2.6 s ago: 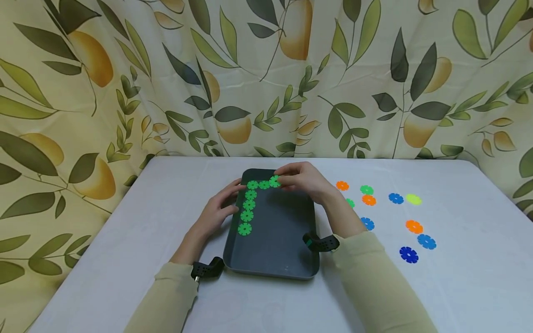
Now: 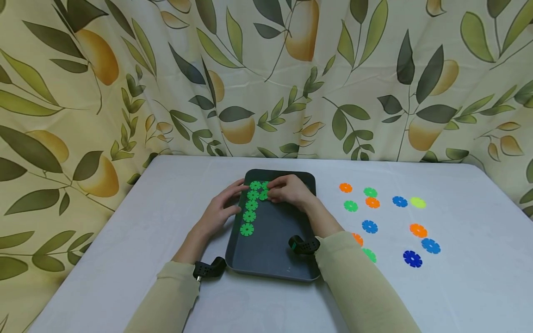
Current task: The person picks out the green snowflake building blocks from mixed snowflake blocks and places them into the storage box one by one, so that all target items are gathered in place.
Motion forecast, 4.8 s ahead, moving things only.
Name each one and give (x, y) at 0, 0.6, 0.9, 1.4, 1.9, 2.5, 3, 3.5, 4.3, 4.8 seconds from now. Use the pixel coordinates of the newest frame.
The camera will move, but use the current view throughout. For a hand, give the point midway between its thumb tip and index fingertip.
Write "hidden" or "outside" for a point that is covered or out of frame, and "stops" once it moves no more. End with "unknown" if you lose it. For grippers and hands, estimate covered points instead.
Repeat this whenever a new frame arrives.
right hand: (277, 191) (281, 187) (281, 186) (282, 182) (294, 179) (319, 188) (341, 201) (357, 217) (375, 229) (375, 239)

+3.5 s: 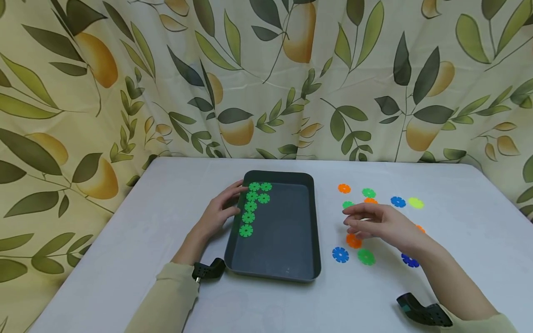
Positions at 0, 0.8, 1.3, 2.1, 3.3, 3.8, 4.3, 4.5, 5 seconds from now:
green snowflake block: (366, 256) (366, 256) (366, 256) (366, 256) (367, 257) (369, 257) (369, 250) (366, 245) (349, 224)
right hand: (356, 217) (373, 229) (374, 239) (371, 253) (371, 258) (373, 255) (373, 247) (370, 241) (354, 221)

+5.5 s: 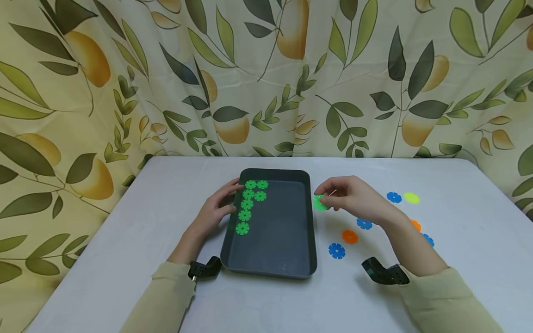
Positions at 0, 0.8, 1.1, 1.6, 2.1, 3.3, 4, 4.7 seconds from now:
green snowflake block: (321, 202) (291, 188) (279, 188) (263, 196) (257, 204) stops
right hand: (327, 198) (298, 185) (287, 184) (273, 192) (266, 200) (271, 201) (275, 191) (292, 183)

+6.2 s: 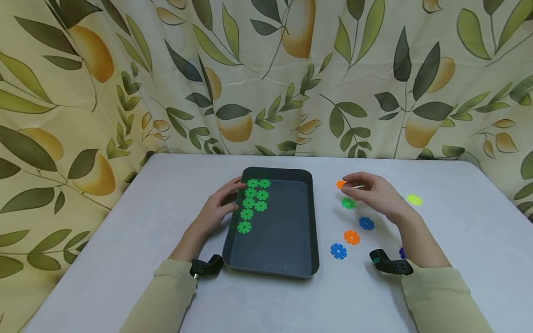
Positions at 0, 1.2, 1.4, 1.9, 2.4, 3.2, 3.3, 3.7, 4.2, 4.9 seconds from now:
green snowflake block: (348, 203) (348, 203) (348, 202) (347, 203) (346, 203) (350, 203) (352, 203) (351, 201) (345, 200) (336, 198)
right hand: (351, 184) (353, 200) (353, 201) (353, 202) (353, 202) (353, 204) (354, 205) (353, 205) (350, 199) (344, 195)

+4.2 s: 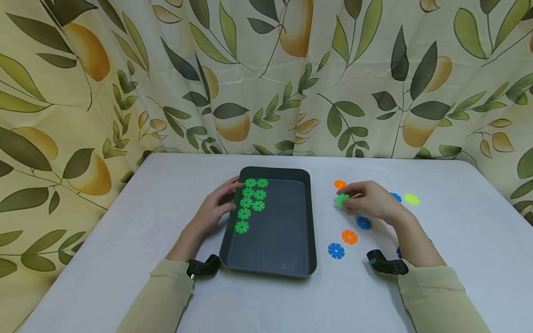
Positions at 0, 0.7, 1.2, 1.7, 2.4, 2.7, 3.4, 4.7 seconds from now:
green snowflake block: (342, 200) (334, 198) (329, 190) (313, 185) (287, 186) (278, 190) (259, 208) (255, 219)
right hand: (348, 199) (342, 194) (338, 186) (322, 181) (297, 182) (287, 186) (268, 204) (270, 210)

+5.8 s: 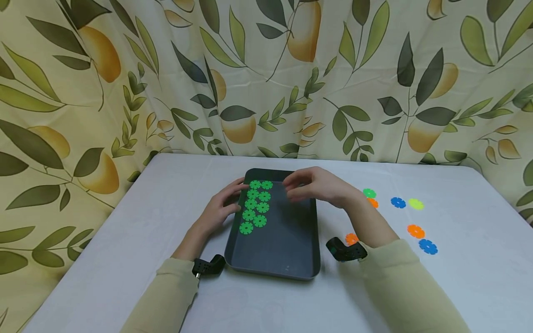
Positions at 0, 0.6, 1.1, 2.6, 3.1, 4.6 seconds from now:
right hand: (296, 190) (328, 183) (355, 178) (373, 187) (372, 191) (376, 194)

